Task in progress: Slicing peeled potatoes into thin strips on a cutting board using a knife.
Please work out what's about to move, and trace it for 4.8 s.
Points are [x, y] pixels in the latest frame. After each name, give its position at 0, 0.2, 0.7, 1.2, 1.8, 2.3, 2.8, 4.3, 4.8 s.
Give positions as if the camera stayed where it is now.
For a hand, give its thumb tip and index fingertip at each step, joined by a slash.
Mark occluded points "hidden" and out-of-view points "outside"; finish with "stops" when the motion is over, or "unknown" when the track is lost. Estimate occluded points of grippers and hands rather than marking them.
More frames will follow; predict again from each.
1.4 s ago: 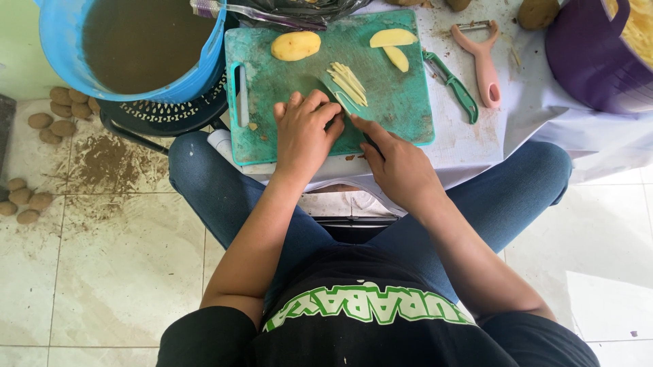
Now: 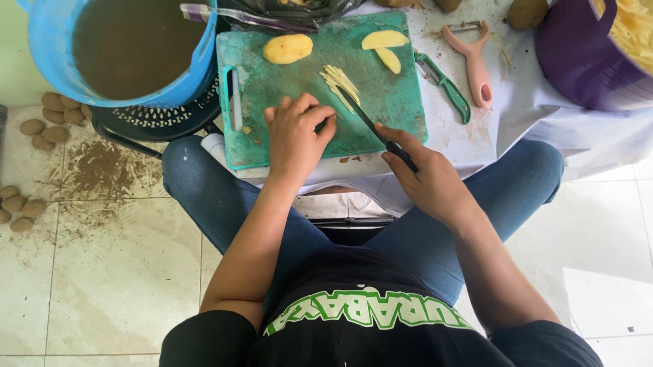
black-handled kitchen knife: [377, 131] [375, 145] [406, 105] [416, 118] [406, 116] [438, 101] outside hidden [521, 49]
bunch of thin potato strips: [341, 87] [341, 87] [341, 87] [341, 87] [341, 91] [375, 64] hidden hidden hidden
left hand: [331, 115]/[331, 118] [322, 107]/[327, 106] [339, 124]/[336, 114] [340, 125]/[340, 111] [340, 124]/[340, 105] [327, 119]/[325, 100] [327, 122]/[326, 108] [328, 121]/[327, 113] [326, 121]/[326, 113]
right hand: [388, 156]/[377, 131] [390, 167]/[377, 144] [419, 119]/[414, 100] [426, 122]/[414, 117] [416, 118]/[406, 114] [458, 103]/[442, 96] outside unknown

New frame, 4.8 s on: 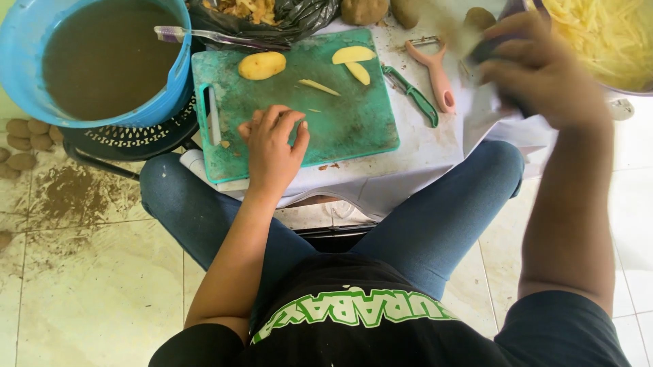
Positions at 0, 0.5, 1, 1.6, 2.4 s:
black-handled kitchen knife: [480, 51] [378, 114] [378, 120] [643, 30] [647, 69]
single thin potato strip: [319, 88] [319, 88] [311, 100] hidden hidden
right hand: [491, 70]/[495, 34] [396, 129]/[388, 109] [396, 126]/[385, 115] [642, 45]/[636, 36] [647, 88]/outside

